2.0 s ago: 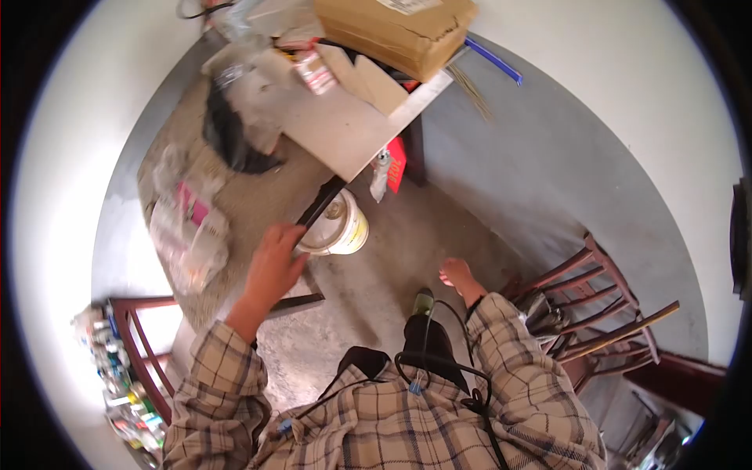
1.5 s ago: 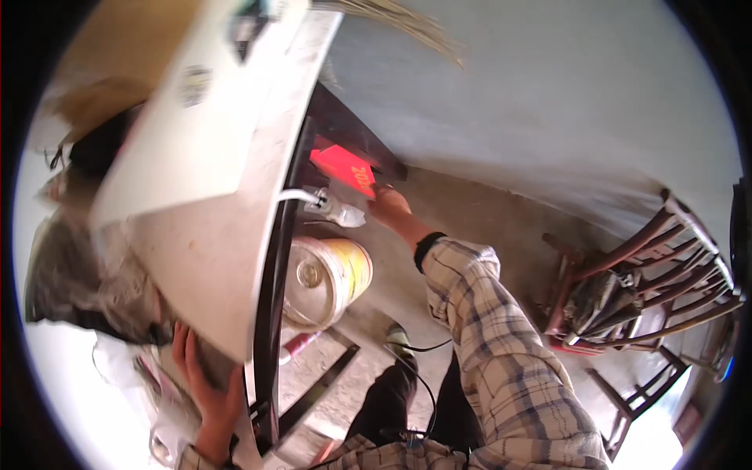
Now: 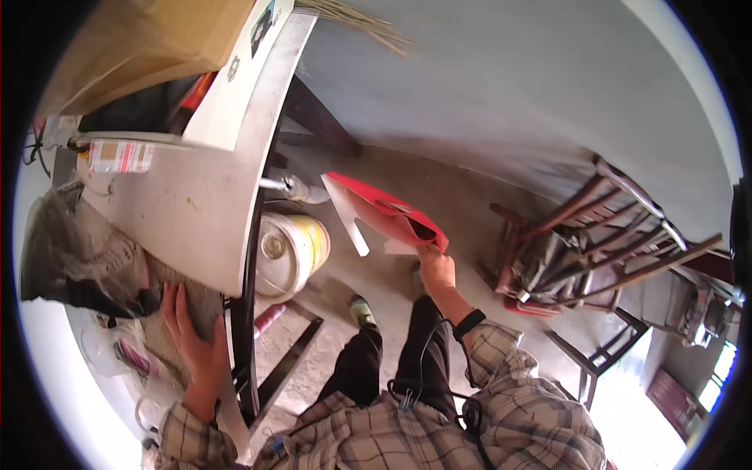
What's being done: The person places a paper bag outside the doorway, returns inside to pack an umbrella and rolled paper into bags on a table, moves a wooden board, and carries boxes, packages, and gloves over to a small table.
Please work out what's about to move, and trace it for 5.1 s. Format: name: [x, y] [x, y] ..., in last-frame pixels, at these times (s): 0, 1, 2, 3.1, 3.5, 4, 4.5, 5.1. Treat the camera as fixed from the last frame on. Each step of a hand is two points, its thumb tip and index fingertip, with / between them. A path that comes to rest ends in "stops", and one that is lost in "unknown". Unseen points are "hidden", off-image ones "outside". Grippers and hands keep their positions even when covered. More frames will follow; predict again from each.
red 2026 paper gift bag: [385, 215] [494, 347] [352, 397] [389, 350] [534, 333] hidden hidden [60, 273]
clear plastic bag with pink box and roll: [127, 358] [127, 358] [127, 358] [127, 358] [141, 365] [143, 362] [145, 382] [155, 394]
left hand: [214, 317]/[179, 284] [459, 390]/[456, 381] outside outside [145, 410]/[131, 402] [156, 427]/[141, 419] [176, 444]/[167, 436] [201, 449]/[197, 446]
right hand: [425, 254]/[421, 250] [536, 406]/[530, 400] outside [449, 460]/[456, 443] unknown

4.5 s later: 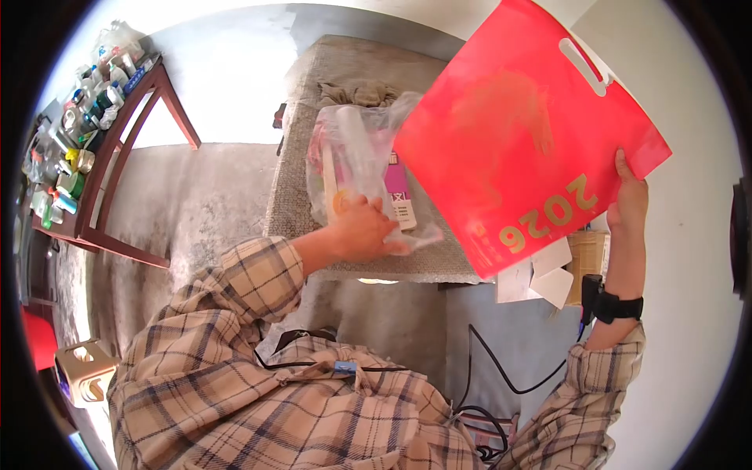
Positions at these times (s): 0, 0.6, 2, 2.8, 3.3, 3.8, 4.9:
red 2026 paper gift bag: [526, 139] [476, 130] [461, 175] [465, 164] [562, 192] [468, 166] [548, 383]
clear plastic bag with pink box and roll: [362, 170] [346, 175] [353, 185] [375, 173] [433, 192] [410, 196] [476, 381]
left hand: [388, 238]/[385, 224] [397, 272]/[403, 270] [417, 70]/[410, 78] [465, 66]/[462, 66] [455, 30]/[448, 30] [386, 83]/[366, 81] [486, 216]/[491, 225]
right hand: [620, 144]/[615, 142] [564, 129]/[558, 131] [523, 250]/[527, 240] [492, 230]/[487, 216] [595, 208]/[590, 195] [503, 237]/[492, 250] [540, 438]/[534, 429]

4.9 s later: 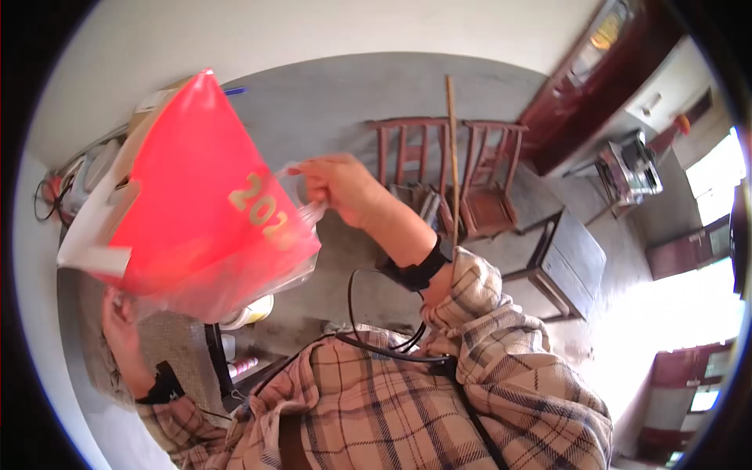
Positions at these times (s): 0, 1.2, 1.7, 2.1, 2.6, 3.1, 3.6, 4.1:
red 2026 paper gift bag: [194, 206] [504, 241] [517, 197] [511, 177] [502, 168] [495, 172] stops
clear plastic bag with pink box and roll: [223, 288] [495, 221] [493, 194] [488, 182] [501, 189] [501, 187] [501, 187] hidden
left hand: [109, 297]/[115, 286] [467, 197]/[460, 202] [484, 174]/[483, 176] [483, 166]/[484, 168] [471, 154]/[472, 157] [472, 185]/[471, 186] [344, 247]/[346, 243] [280, 312]/[287, 306]
right hand: [296, 166]/[287, 177] [560, 223]/[557, 225] [558, 175]/[557, 176] [536, 155]/[534, 157] [536, 181]/[535, 183] [529, 238]/[527, 241] [438, 206]/[436, 207] [333, 276]/[323, 269]

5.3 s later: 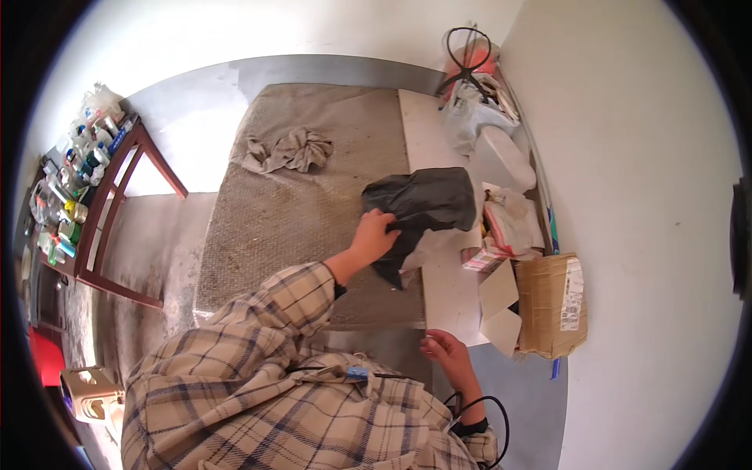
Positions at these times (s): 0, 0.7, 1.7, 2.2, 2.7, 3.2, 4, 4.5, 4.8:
dark gray and clear zip bag: [419, 214] [322, 200] [334, 182] stops
pink container in knotted plastic bag: [512, 221] [512, 221] [515, 206] [416, 260] [387, 260] [372, 258] [318, 236] [297, 250] [300, 244]
open taped cardboard box with gloves: [488, 249] [488, 249] [488, 249] [488, 249] [491, 224] [466, 203] [421, 228] stops
small white mailer package: hidden hidden hidden [521, 211] [521, 211] [521, 211] [498, 212] [502, 214] [524, 209]
left hand: [397, 230]/[393, 219] [278, 175]/[284, 166] [296, 182]/[302, 170] [420, 258]/[424, 249] [387, 265]/[387, 258] [370, 263]/[371, 256] [315, 237]/[318, 228] [293, 251]/[295, 239] [298, 245]/[301, 236]
right hand: [431, 340]/[428, 331] [488, 257]/[494, 247] [537, 214]/[533, 205] [453, 263]/[449, 258] [477, 240]/[485, 222] [454, 212]/[461, 196] [478, 219]/[496, 215] [480, 220]/[511, 224] [510, 221]/[514, 224]

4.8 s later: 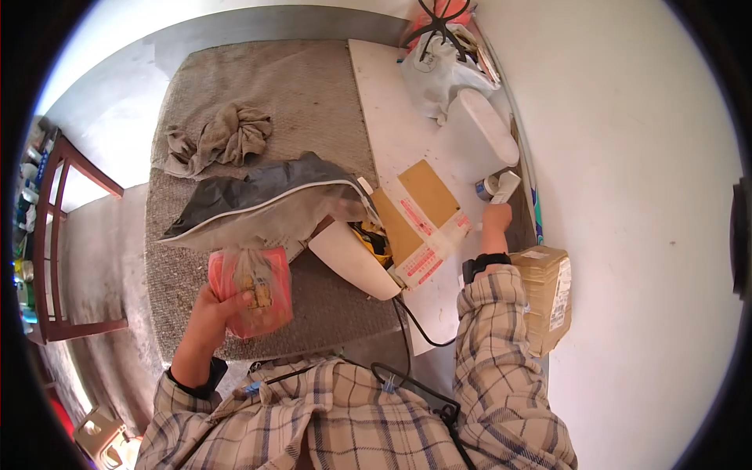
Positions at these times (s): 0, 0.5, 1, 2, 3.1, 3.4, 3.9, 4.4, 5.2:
pink container in knotted plastic bag: [250, 289] [264, 297] [269, 283] [381, 257] [417, 236] [447, 262] [439, 374] [435, 436] outside
open taped cardboard box with gloves: [395, 231] [395, 231] [395, 231] [395, 231] [430, 227] [485, 240] [476, 344] [451, 429] outside
small white mailer package: [505, 188] [515, 195] [497, 228] [460, 239] [468, 267] [502, 310] [482, 397] [464, 459] outside
left hand: [248, 293]/[248, 275] [260, 302]/[262, 278] [271, 302]/[267, 278] [382, 267]/[388, 224] [424, 229]/[415, 196] [429, 273]/[435, 205] [402, 356]/[418, 307] [435, 433]/[445, 411] outside
right hand: [490, 202]/[493, 204] [513, 206]/[516, 193] [497, 239]/[500, 227] [462, 243]/[466, 233] [438, 264]/[445, 255] [439, 310]/[464, 290] [441, 420]/[482, 391] [433, 456]/[438, 447] outside

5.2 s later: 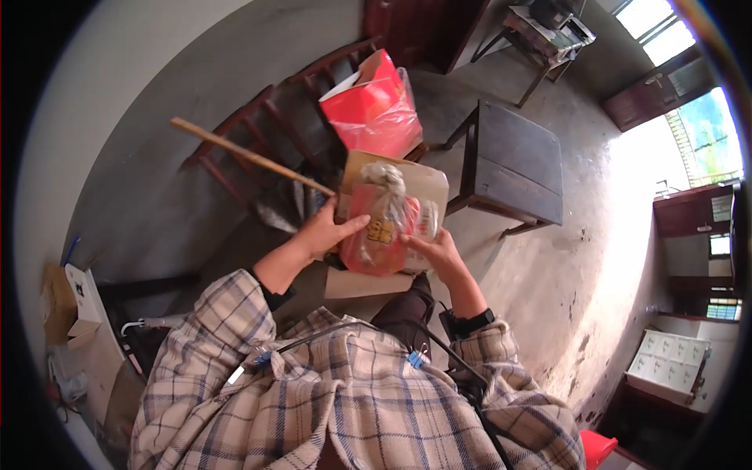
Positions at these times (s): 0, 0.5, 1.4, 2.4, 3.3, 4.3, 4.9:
pink container in knotted plastic bag: [378, 223] [523, 178] hidden hidden hidden hidden hidden
open taped cardboard box with gloves: [388, 211] [524, 177] hidden hidden hidden hidden hidden
small white mailer package: [424, 223] [546, 179] hidden hidden hidden hidden hidden
brown parcel with shipping label: [56, 302] [56, 302] [56, 302] [57, 305] [60, 308] [59, 322] [58, 334]
open white box with dark contents: [82, 303] [82, 303] [82, 303] [82, 303] [94, 327] [92, 337] [89, 346]
left hand: [366, 219]/[354, 196] [522, 167]/[502, 161] [292, 294]/[283, 294] [83, 403]/[86, 397] [50, 343]/[52, 331] [49, 353]/[51, 337] unknown
right hand: [403, 238]/[406, 227] [534, 185]/[532, 185] [540, 198]/[526, 188] [42, 286]/[64, 275] [39, 298]/[48, 299] unknown

